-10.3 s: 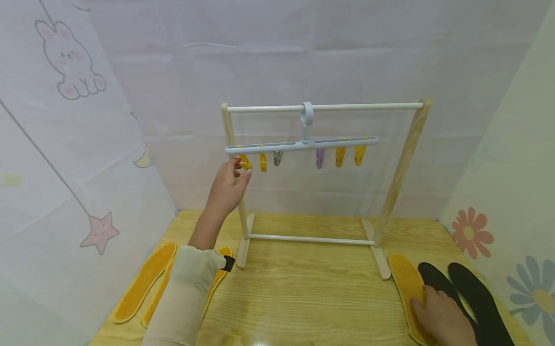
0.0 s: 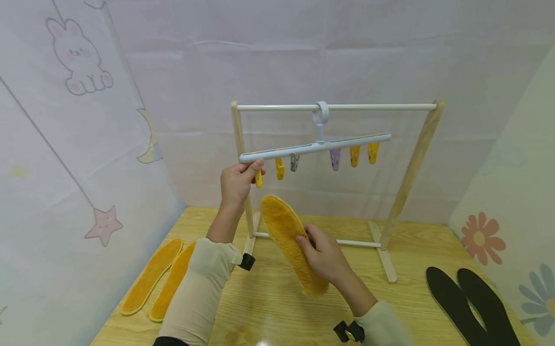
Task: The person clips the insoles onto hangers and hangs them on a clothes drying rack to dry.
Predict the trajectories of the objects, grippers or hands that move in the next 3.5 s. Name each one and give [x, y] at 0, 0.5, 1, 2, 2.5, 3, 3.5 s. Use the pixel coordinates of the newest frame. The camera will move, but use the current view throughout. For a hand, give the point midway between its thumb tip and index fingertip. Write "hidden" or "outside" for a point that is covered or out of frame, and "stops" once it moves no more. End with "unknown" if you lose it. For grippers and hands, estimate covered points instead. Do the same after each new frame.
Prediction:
yellow fleece insole: [294, 245] [290, 243] [285, 242] [279, 238] [275, 235] stops
right hand: [301, 237] [296, 234] [292, 232] [288, 228] [285, 227] stops

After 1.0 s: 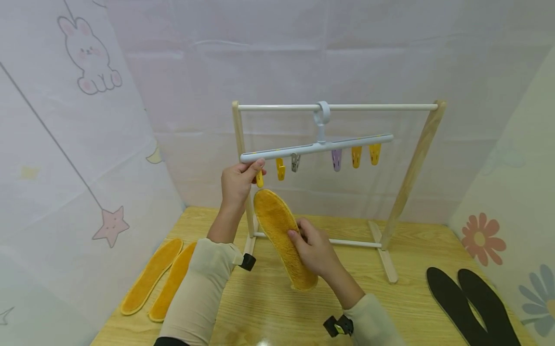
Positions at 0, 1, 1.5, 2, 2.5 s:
yellow fleece insole: [285, 240] [279, 236] [276, 234] stops
right hand: [293, 231] [288, 226] [285, 226] stops

